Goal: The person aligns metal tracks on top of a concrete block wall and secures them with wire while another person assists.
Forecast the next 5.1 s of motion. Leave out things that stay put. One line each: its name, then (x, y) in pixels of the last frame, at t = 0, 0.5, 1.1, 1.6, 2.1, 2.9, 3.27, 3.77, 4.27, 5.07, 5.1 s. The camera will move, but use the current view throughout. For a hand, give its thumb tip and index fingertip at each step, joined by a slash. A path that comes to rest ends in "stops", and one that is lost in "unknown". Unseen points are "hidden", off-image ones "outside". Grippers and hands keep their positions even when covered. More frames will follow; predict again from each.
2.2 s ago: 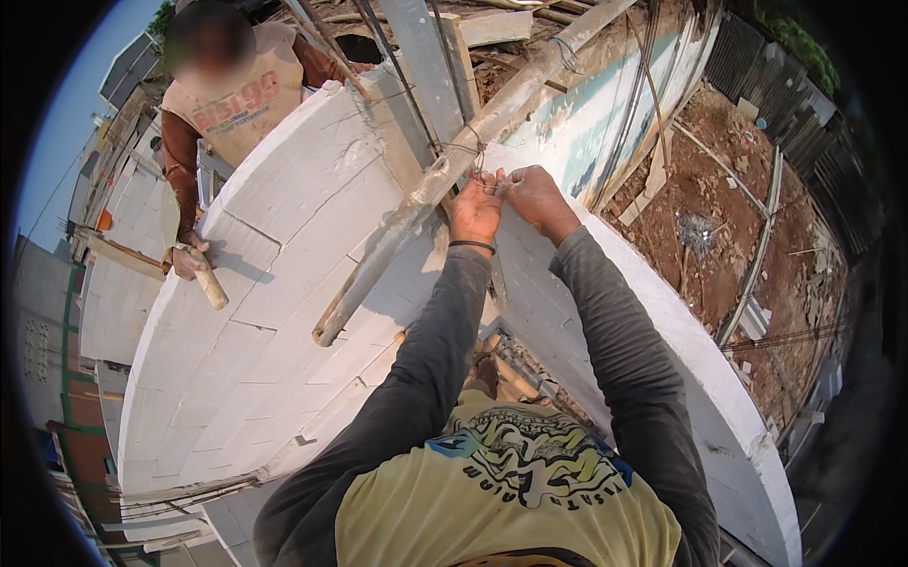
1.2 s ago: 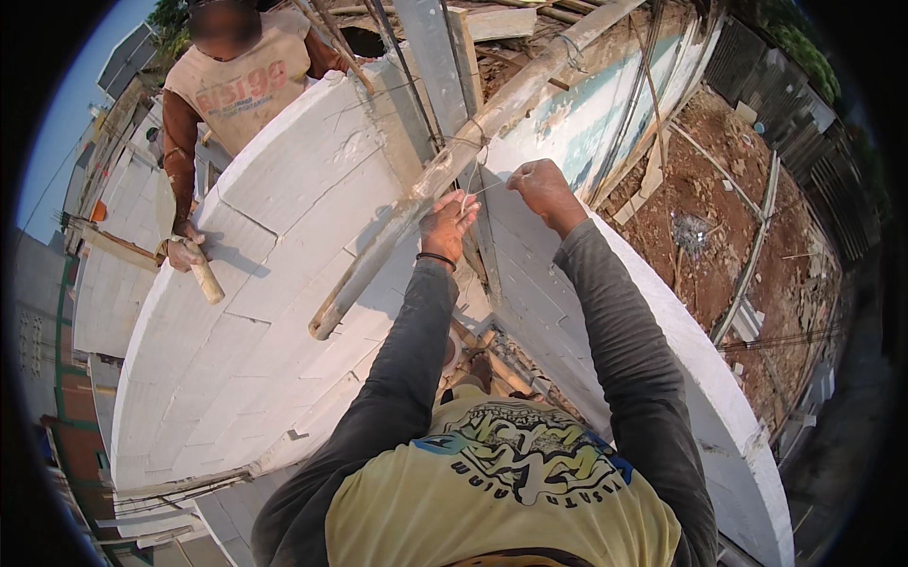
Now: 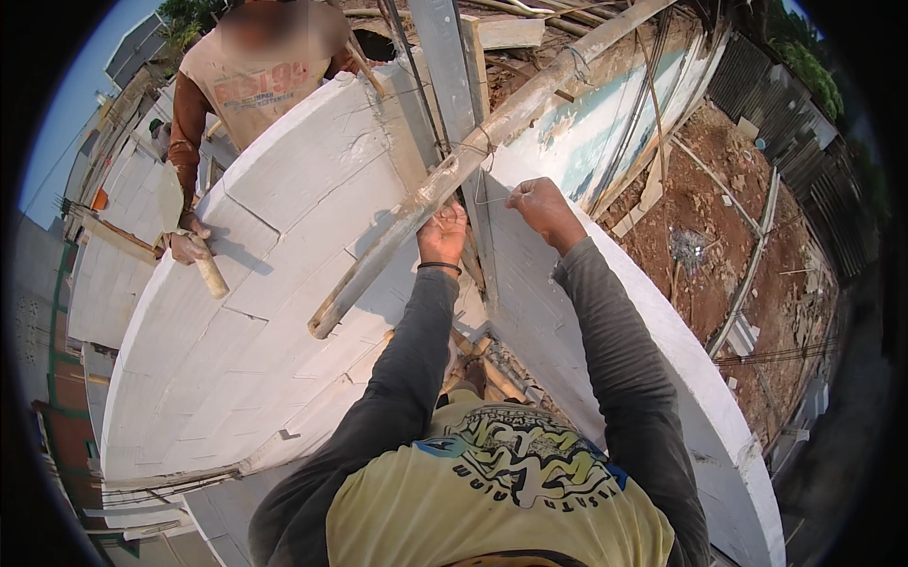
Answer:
thin white string line: (494, 181) (489, 214) (491, 192) (511, 166) (533, 131) outside outside (514, 13) (503, 47) outside outside
left hand: (425, 205)/(431, 199) (436, 188)/(438, 187) (431, 206)/(434, 208) (430, 231)/(431, 233) (439, 220)/(433, 217) outside outside (428, 24)/(448, 33) (522, 92)/(528, 101) outside outside
right hand: (510, 201)/(511, 204) (499, 219)/(505, 220) (520, 198)/(526, 200) (530, 152)/(534, 156) (549, 124)/(544, 128) outside outside (529, 8)/(535, 14) (517, 26)/(518, 17) outside outside

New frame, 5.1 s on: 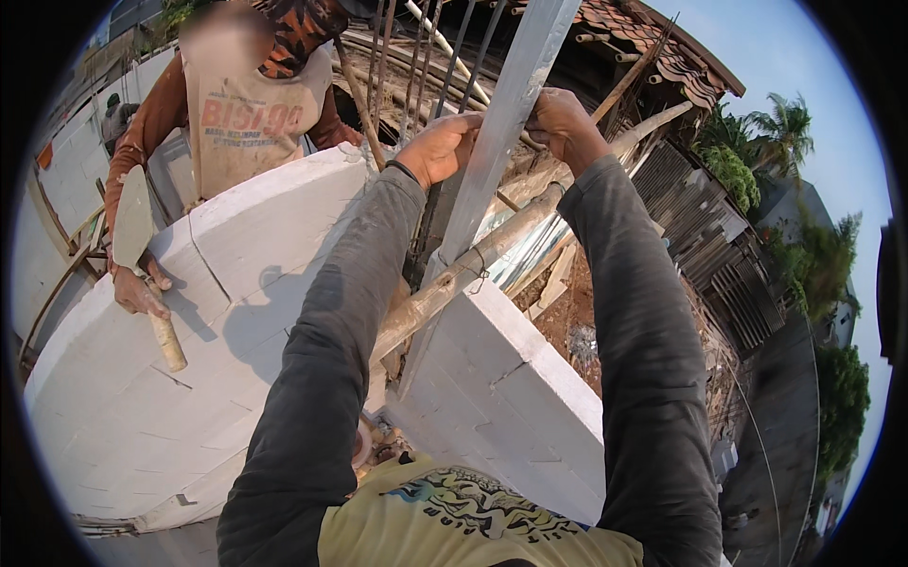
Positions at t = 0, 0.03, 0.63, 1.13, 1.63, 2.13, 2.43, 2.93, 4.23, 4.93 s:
thin white string line: (525, 130) (527, 132) (460, 126) (437, 195) (460, 220) (457, 239) (499, 240) (536, 325) (541, 301) (476, 225)
left hand: (487, 117)/(498, 121) (492, 116)/(504, 121) (418, 137)/(416, 150) (368, 182)/(355, 187) (378, 206)/(370, 208) (368, 260)/(360, 266) (433, 292)/(428, 297) (433, 313)/(424, 309) (413, 214)/(421, 200) (425, 202)/(419, 195)
right hand: (521, 93)/(520, 100) (519, 91)/(516, 98) (519, 115)/(521, 121) (491, 216)/(497, 225) (526, 235)/(532, 240) (512, 285)/(508, 283) (449, 292)/(435, 309) (392, 287)/(401, 283) (566, 349)/(578, 341) (515, 248)/(514, 247)

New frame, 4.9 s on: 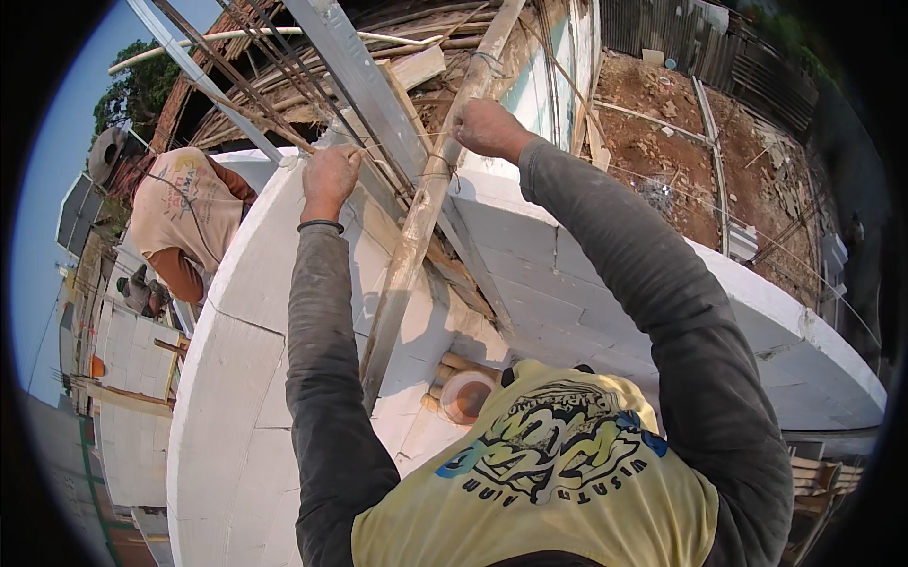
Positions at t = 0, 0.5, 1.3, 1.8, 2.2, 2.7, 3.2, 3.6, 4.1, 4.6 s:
thin white string line: (418, 136) (423, 132) (482, 140) (492, 215) (501, 223) (465, 150) (473, 143) (451, 146) (452, 137) (537, 191)
left hand: (363, 152)/(358, 151) (354, 149)/(346, 148) (369, 143)/(362, 145) (352, 158)/(349, 162) (349, 164)/(352, 172) (362, 168)/(363, 181) (356, 163)/(358, 166) (361, 169)/(361, 174) (380, 169)/(379, 176) (412, 182)/(410, 189)
right hand: (464, 129)/(467, 130) (463, 103)/(474, 97) (615, 163)/(620, 151) (571, 323)/(569, 318) (624, 327)/(618, 320) (592, 175)/(594, 157) (550, 168)/(552, 161) (541, 163)/(544, 160) (533, 160)/(536, 148) (617, 183)/(621, 163)

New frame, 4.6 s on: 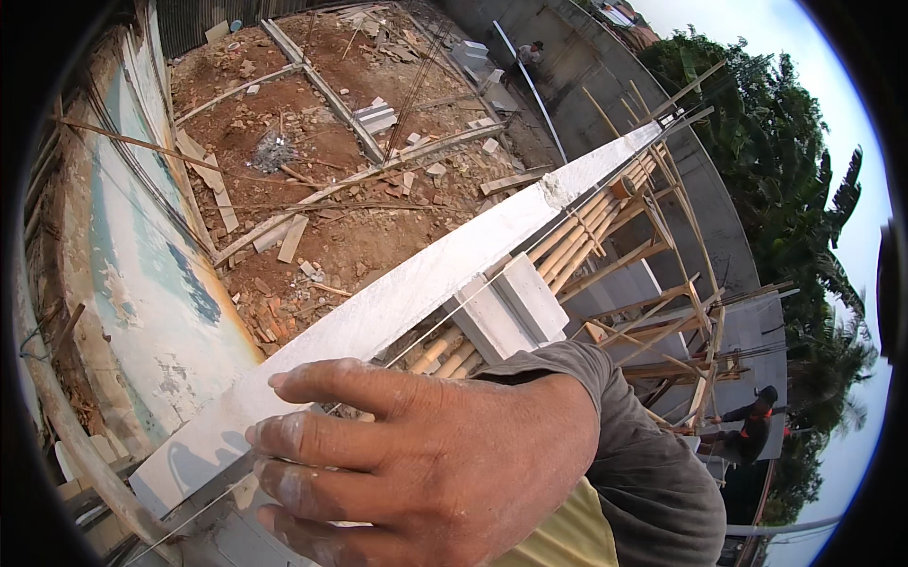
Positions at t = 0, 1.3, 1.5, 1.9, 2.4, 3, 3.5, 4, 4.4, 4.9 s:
thin white string line: (234, 485) (207, 480) (196, 491) (160, 544) hidden hidden hidden hidden hidden hidden
right hand: (365, 548)/(321, 515) (355, 486)/(327, 448) (326, 512)/(320, 480) (275, 558)/(250, 532) outside/(152, 557) (121, 540)/(119, 525) unknown

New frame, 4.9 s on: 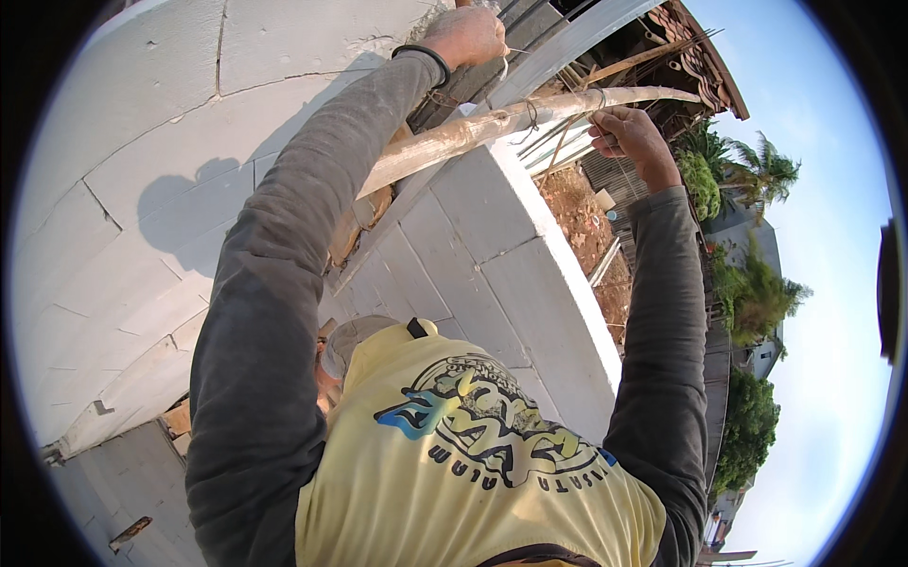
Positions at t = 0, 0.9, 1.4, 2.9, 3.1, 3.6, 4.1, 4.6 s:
thin white string line: (556, 82) (522, 49) (543, 49) (530, 53) (535, 55) (560, 82) (566, 79) (574, 78)
left hand: (504, 47)/(493, 45) (490, 34)/(466, 37) (505, 25)/(485, 25) (498, 39)/(487, 41) (506, 44)/(494, 48) (516, 65)/(510, 67) (525, 74)/(518, 75) (542, 72)/(533, 80)
right hand: (598, 111)/(591, 121) (564, 84)/(561, 91) (581, 83)/(577, 84) (559, 76)/(553, 79) (564, 81)/(558, 87) (596, 130)/(594, 135) (592, 120)/(588, 122) (593, 112)/(592, 116)

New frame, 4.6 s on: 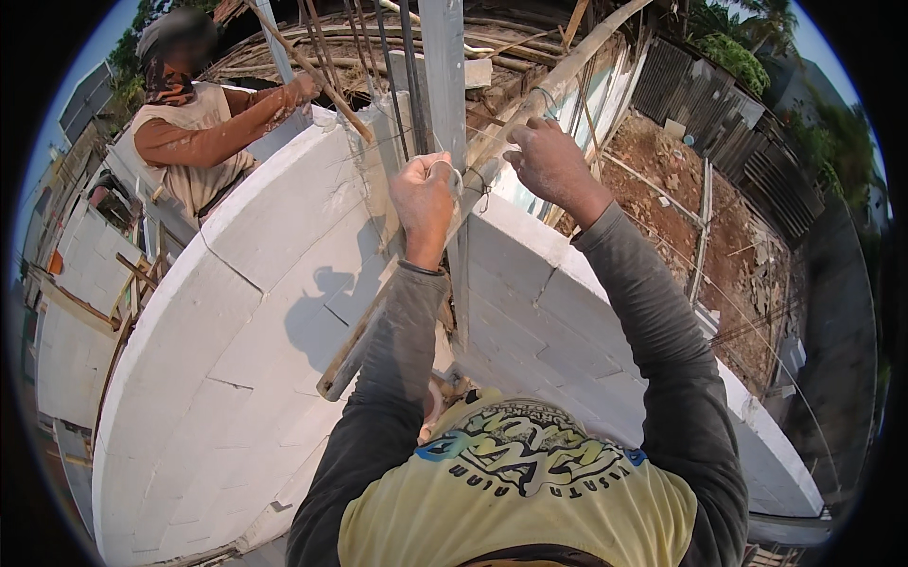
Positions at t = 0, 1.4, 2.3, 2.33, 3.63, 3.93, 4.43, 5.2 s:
left hand: (443, 155)/(446, 161) (450, 155)/(444, 148) (445, 136)/(448, 122) (444, 136)/(447, 122) (445, 131)/(460, 117) (449, 129)/(463, 118) (444, 95)/(468, 106) (473, 108)/(478, 108)
right hand: (514, 145)/(520, 145) (487, 149)/(476, 151) (494, 156)/(483, 160) (493, 156)/(482, 160) (514, 138)/(518, 138) (497, 103)/(493, 100) (473, 93)/(471, 88) (485, 112)/(492, 121)

